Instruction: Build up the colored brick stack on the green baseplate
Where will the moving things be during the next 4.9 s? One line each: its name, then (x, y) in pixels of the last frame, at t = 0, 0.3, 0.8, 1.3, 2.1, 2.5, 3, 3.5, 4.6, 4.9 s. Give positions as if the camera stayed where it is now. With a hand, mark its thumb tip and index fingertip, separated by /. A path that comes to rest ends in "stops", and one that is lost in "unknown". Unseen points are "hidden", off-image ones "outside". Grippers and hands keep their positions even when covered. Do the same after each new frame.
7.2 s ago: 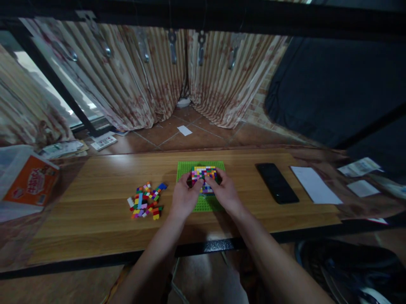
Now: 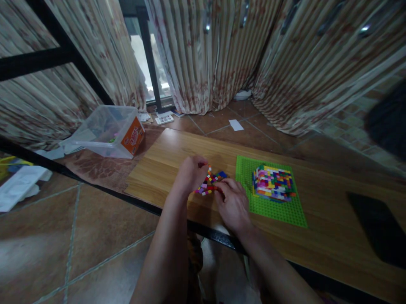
left hand: (206, 167)/(210, 172) (209, 169)/(212, 175) (222, 177)/(223, 184) (228, 179)/(230, 185) (228, 182)/(233, 184) (238, 185)/(241, 184) (240, 186)/(239, 183) (238, 184)/(240, 184) (234, 186)/(237, 181) (232, 187)/(235, 182)
right hand: (218, 190)/(213, 187) (217, 190)/(214, 190) (229, 184)/(225, 186) (233, 184)/(228, 186) (239, 185)/(235, 181) (242, 183)/(239, 179) (243, 184)/(238, 179) (242, 183)/(243, 181) (242, 185)/(238, 182) (240, 186)/(235, 183)

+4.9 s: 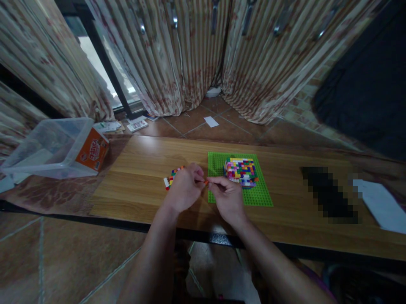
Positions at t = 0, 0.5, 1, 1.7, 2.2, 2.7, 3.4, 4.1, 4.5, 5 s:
small orange brick: (207, 181) (203, 197) (204, 192) stops
small yellow brick: hidden hidden hidden hidden hidden (203, 177) (210, 181) (211, 181) (206, 182) (201, 182)
small red brick: (187, 204) (187, 204) (187, 205) (191, 197) (194, 192) stops
left hand: (203, 185)/(204, 180) (178, 169)/(180, 169) (170, 165)/(173, 166) (165, 165)/(166, 166) (197, 180)/(193, 191) (188, 177)/(186, 185) (186, 190)/(186, 192) (175, 176)/(183, 174) (181, 179)/(183, 182) (197, 186)/(198, 187)
right hand: (209, 183)/(205, 181) (206, 195)/(201, 197) (185, 207)/(185, 205) (185, 197)/(181, 195) (200, 184)/(197, 184) (206, 179)/(204, 179) (209, 183)/(208, 183) (210, 183)/(206, 181) (208, 182)/(208, 183) (202, 186)/(199, 185)

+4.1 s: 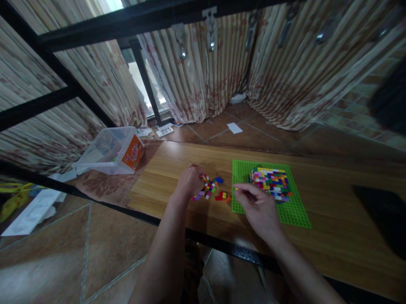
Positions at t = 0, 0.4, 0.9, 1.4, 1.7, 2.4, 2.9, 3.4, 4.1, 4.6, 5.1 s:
small yellow brick: (237, 189) (232, 189) (227, 189) (227, 193) (232, 191) (243, 187) (251, 183) (257, 182) (259, 184) (263, 184) (279, 182)
small orange brick: hidden hidden hidden hidden hidden hidden (245, 183) (253, 182) (257, 185) (262, 185) (276, 184)
left hand: (200, 180)/(207, 179) (206, 183)/(207, 187) (222, 193)/(223, 194) (224, 198)/(223, 202) (210, 201)/(213, 204) (241, 188)/(238, 197) (249, 185)/(247, 182) (257, 184)/(255, 181) (261, 185)/(259, 182) (264, 186)/(264, 182) (281, 187)/(277, 183)
right hand: (236, 191)/(232, 188) (234, 189)/(234, 191) (228, 193)/(224, 192) (230, 192)/(227, 196) (231, 193)/(228, 196) (239, 190)/(233, 188) (252, 187)/(246, 179) (257, 186)/(255, 181) (261, 186)/(260, 181) (264, 185)/(264, 184) (281, 185)/(281, 183)

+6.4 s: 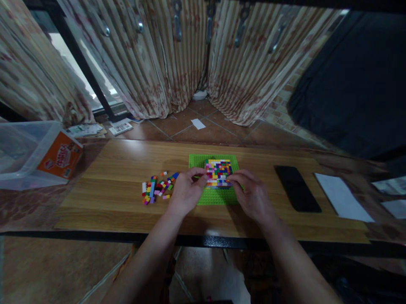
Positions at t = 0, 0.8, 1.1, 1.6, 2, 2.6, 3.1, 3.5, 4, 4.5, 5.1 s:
small orange brick: hidden (185, 193) (185, 193) (185, 193) (185, 193) (185, 193) (185, 193) (185, 193) (184, 194) (183, 195) (230, 178)
left hand: (207, 176)/(211, 176) (231, 198)/(232, 183) (231, 198)/(234, 185) (233, 199)/(236, 184) (233, 201)/(232, 182) (235, 202)/(232, 181) (227, 192)/(230, 182) (177, 161)/(176, 158) (174, 168)/(175, 165) (179, 172)/(181, 169) (215, 189)/(220, 186)
right hand: (232, 181)/(225, 182) (233, 177)/(231, 176) (231, 181)/(228, 180) (231, 179)/(227, 181) (229, 179)/(231, 177) (230, 178)/(232, 175) (237, 172)/(238, 173) (226, 175)/(225, 175) (183, 198)/(182, 194) (184, 196)/(182, 198) (234, 178)/(228, 177)

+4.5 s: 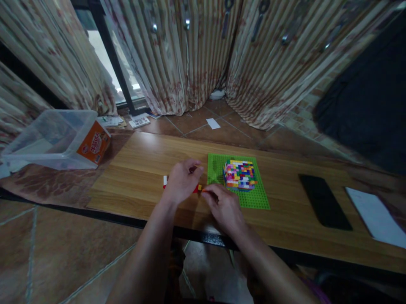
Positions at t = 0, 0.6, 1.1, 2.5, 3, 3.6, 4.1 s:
small orange brick: (204, 191) (254, 180) hidden (250, 183) stops
left hand: (202, 168)/(203, 166) (238, 189)/(243, 187) (249, 200)/(255, 190) (253, 206)/(253, 184) (251, 202)/(251, 182) (217, 182)/(221, 184) (193, 192)/(200, 191)
right hand: (205, 193)/(202, 194) (260, 180)/(252, 179) (254, 182)/(244, 181) (251, 178)/(251, 175) (258, 172)/(255, 176) (256, 172)/(255, 176) (261, 171)/(260, 173)

